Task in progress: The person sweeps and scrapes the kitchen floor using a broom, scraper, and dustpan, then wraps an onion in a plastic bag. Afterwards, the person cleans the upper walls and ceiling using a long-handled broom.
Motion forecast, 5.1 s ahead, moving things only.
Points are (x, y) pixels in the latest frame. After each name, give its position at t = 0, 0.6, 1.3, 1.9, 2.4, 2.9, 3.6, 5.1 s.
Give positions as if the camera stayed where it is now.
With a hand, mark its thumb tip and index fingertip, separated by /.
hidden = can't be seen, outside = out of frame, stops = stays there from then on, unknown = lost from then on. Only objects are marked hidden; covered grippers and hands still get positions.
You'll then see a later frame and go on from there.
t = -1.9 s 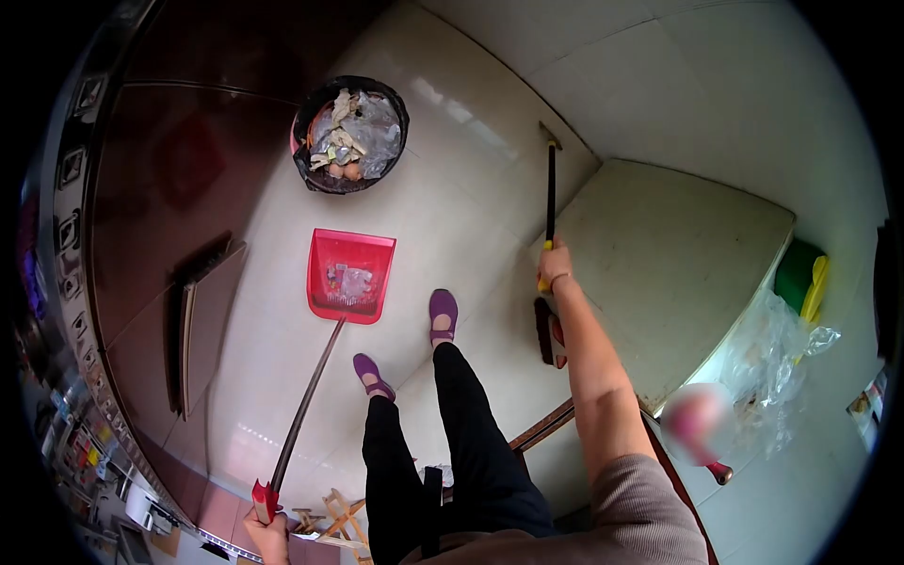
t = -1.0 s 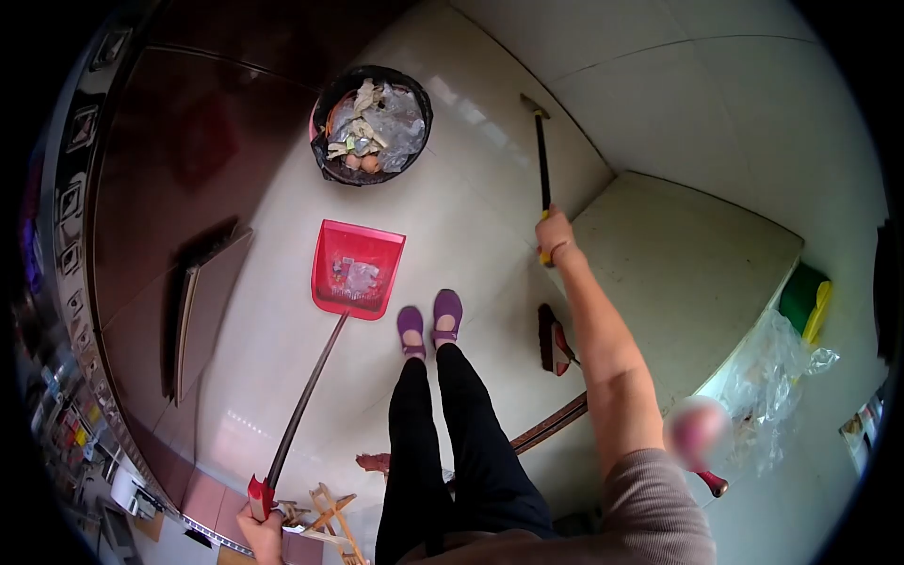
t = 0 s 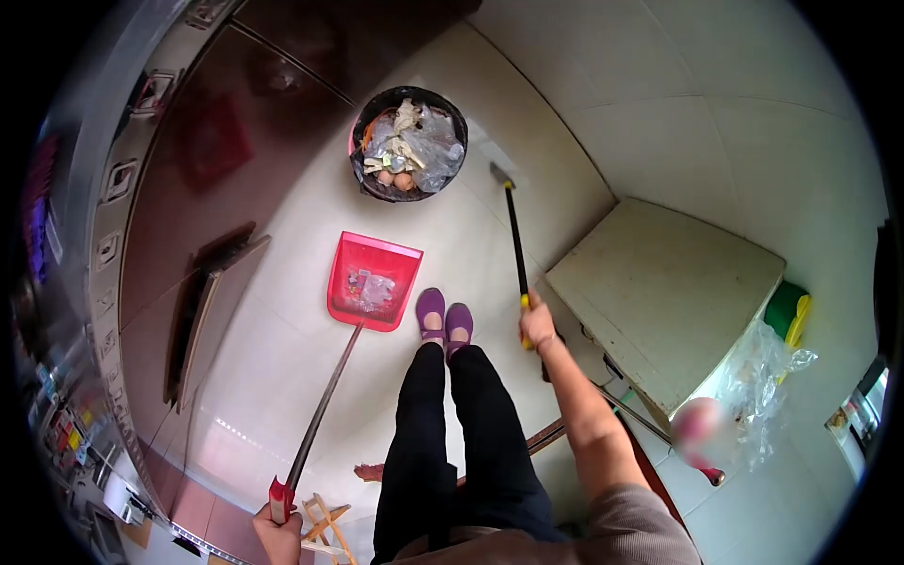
red long-handled dustpan: (373, 288) (372, 281) (378, 271) (377, 265) (377, 265) (376, 268) (378, 275) (373, 299)
black and yellow floor scraper: (517, 251) (510, 230) (528, 223) (514, 112) (508, 150) (511, 168) (553, 244) (504, 233)
right hand: (524, 308)/(527, 292) (525, 295)/(529, 270) (544, 290)/(548, 271) (539, 165)/(536, 148) (541, 207)/(537, 184) (546, 229)/(543, 208) (553, 302)/(559, 291) (536, 319)/(520, 320)

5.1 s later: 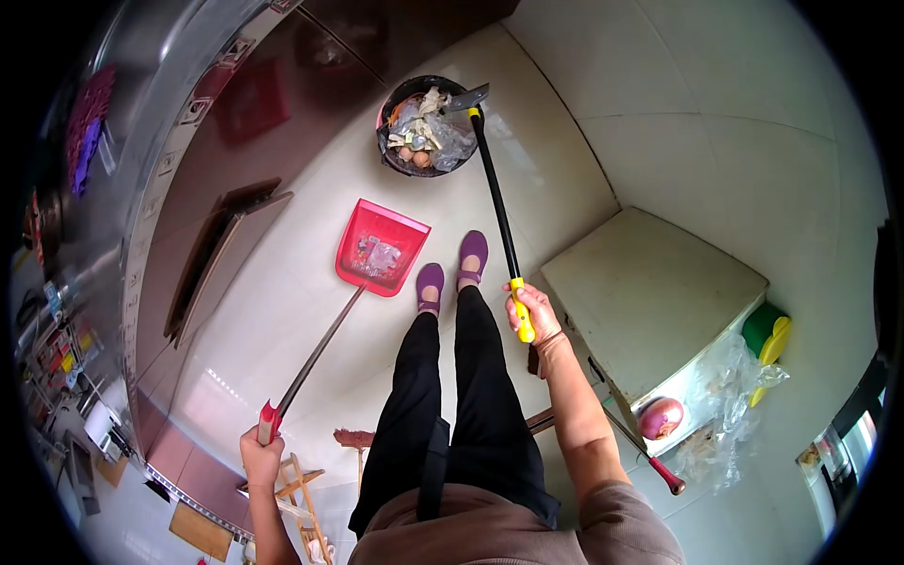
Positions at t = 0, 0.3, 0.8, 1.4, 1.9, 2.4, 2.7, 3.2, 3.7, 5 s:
red long-handled dustpan: (379, 254) (381, 259) (381, 262) (384, 258) (388, 255) (396, 249) (396, 252) (401, 271) (406, 290) (420, 292)
black and yellow floor scraper: (500, 212) (508, 225) (510, 204) (517, 221) (539, 265) (565, 260) (540, 295) (540, 328) (570, 329) (567, 340)
right hand: (518, 290)/(504, 290) (528, 315)/(515, 311) (522, 307)/(533, 293) (536, 319)/(546, 302) (535, 314)/(535, 313) (572, 297)/(568, 297) (556, 339)/(558, 335) (567, 373)/(570, 370) (593, 361)/(595, 364) (589, 362)/(590, 359)

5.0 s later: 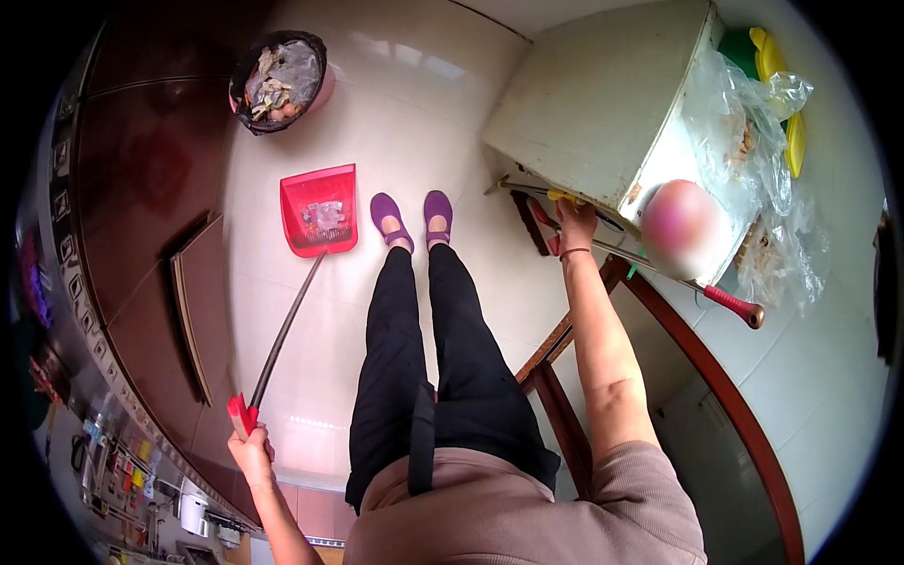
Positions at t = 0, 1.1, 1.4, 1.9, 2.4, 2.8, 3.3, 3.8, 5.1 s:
red long-handled dustpan: (321, 218) (327, 223) (328, 240) (302, 308) (253, 400) (266, 422) (279, 425) (278, 418) (254, 404)
red broom with metal handle: (537, 223) (537, 223) (537, 223) (532, 247) (466, 258) (298, 222) (263, 154) (330, 192) (380, 131)
left hand: (261, 427)/(260, 420) (263, 427)/(261, 415) (266, 429)/(262, 414) (264, 430)/(263, 427) (269, 474)/(269, 473) (311, 507)/(310, 505) (322, 515)/(324, 516) (322, 506)/(322, 506) (295, 505)/(296, 504)
right hand: (562, 198)/(565, 195) (669, 280)/(654, 265) (670, 286)/(655, 274) (566, 390)/(563, 393) (500, 480)/(500, 478) (374, 426)/(383, 423) (334, 336)/(345, 350) (418, 431)/(425, 423) (528, 380)/(533, 366)

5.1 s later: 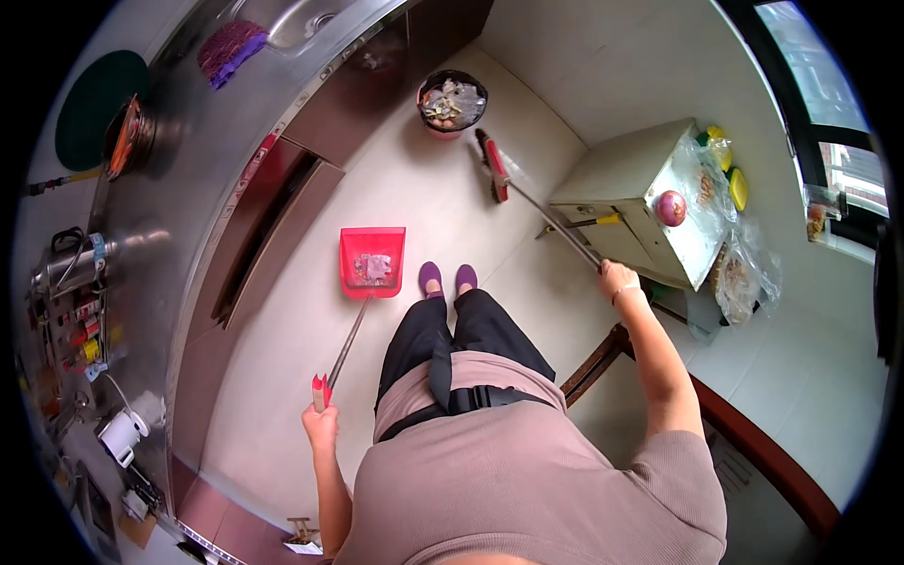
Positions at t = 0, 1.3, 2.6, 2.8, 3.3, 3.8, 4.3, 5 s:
red long-handled dustpan: (371, 267) (496, 138) (528, 104) (524, 102) (524, 103) (489, 129) (450, 150) (423, 170)
red broom with metal handle: (494, 167) (575, 95) (515, 120) (524, 107) (527, 50) (523, 122) (530, 132) (525, 153)
left hand: (331, 406)/(331, 406) (432, 252)/(428, 254) (525, 148)/(514, 152) (522, 151)/(513, 154) (504, 169)/(492, 172) (450, 201)/(441, 202) (389, 220)/(383, 221) (357, 225)/(356, 224)
right hand: (605, 273)/(605, 271) (653, 160)/(655, 161) (629, 187)/(625, 189) (658, 191)/(653, 193) (599, 105)/(596, 91) (608, 213)/(605, 190) (606, 244)/(607, 233) (563, 294)/(570, 285)

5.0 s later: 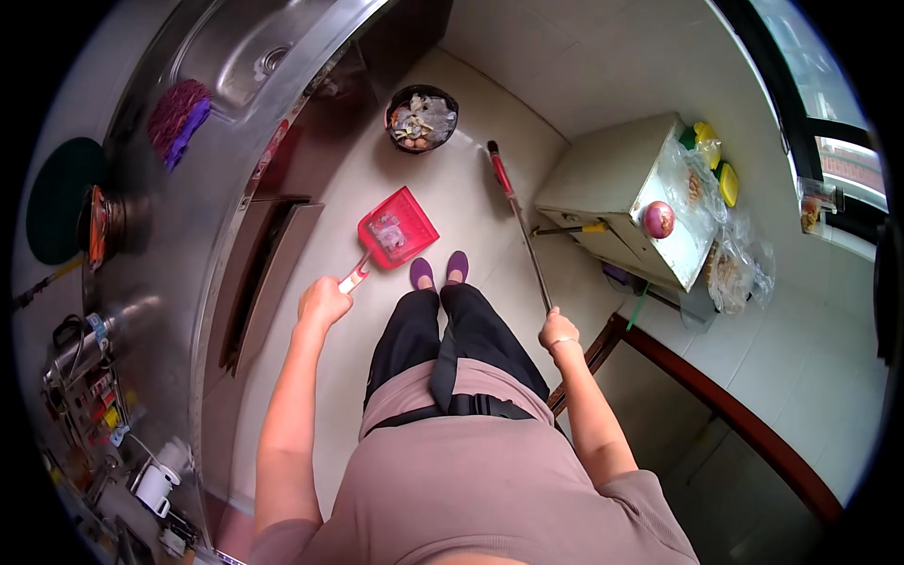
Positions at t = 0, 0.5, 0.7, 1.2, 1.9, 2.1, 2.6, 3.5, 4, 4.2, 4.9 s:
red long-handled dustpan: (395, 230) (393, 234) (391, 235) (368, 254) (355, 274) (353, 281) (371, 205) (378, 140) (383, 153) (394, 134) (402, 147)
red broom with metal handle: (501, 174) (413, 212) (419, 206) (448, 197) (451, 222) (501, 236) (465, 253) (466, 260) (460, 259) (454, 261) (456, 269)
left hand: (340, 300)/(339, 295) (339, 291)/(340, 286) (331, 298)/(331, 293) (312, 335)/(310, 330) (314, 379)/(310, 364) (306, 415)/(294, 388) (297, 381)/(303, 373) (338, 352)/(353, 346) (340, 354)/(356, 349) stops
right hand: (550, 326)/(557, 315) (526, 339)/(518, 324) (545, 349)/(538, 330) (514, 311)/(521, 302) (573, 353)/(565, 341) (577, 348)/(576, 344) (583, 372)/(580, 354) (598, 370)/(597, 350) (595, 367)/(591, 350) (589, 366)/(584, 352) (578, 368)/(574, 355)

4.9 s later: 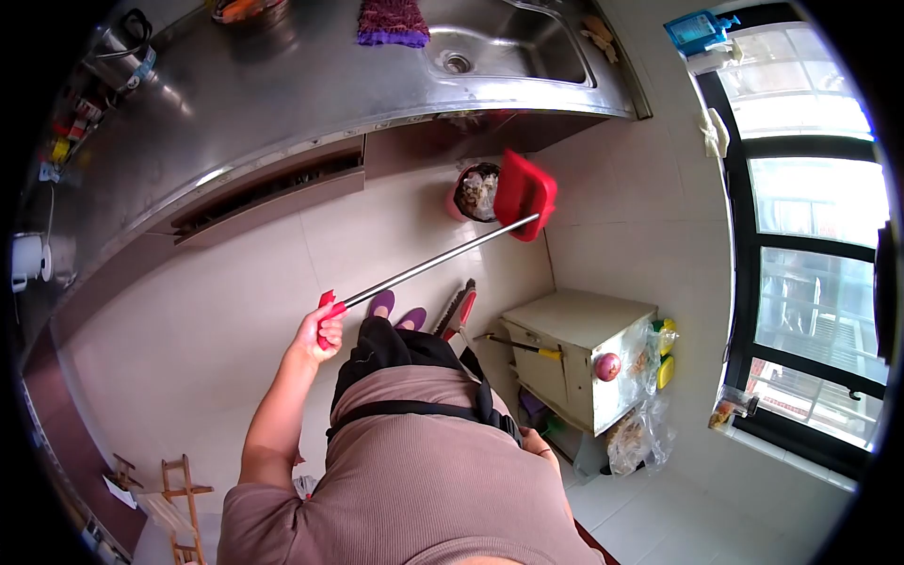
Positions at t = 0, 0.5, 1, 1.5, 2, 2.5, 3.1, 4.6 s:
red long-handled dustpan: (524, 199) (549, 216) (546, 208) (542, 215) (503, 211) (451, 213) (407, 180) (368, 216)
red broom with metal handle: (459, 311) (486, 305) (538, 278) (558, 284) (543, 272) (529, 185) (515, 159) (433, 169)
left hand: (329, 301)/(347, 310) (320, 281)/(326, 288) (400, 260)/(384, 244) (402, 226)/(390, 223) (388, 243)/(377, 241) (376, 238)/(368, 237) (372, 209)/(361, 209) (313, 251)/(306, 254)
right hand: (511, 441)/(509, 431) (518, 428)/(517, 419) (556, 381)/(555, 378) (556, 384)/(557, 383) (563, 378)/(561, 377) (534, 274)/(531, 283) (513, 188)/(513, 193) (503, 268)/(505, 253)

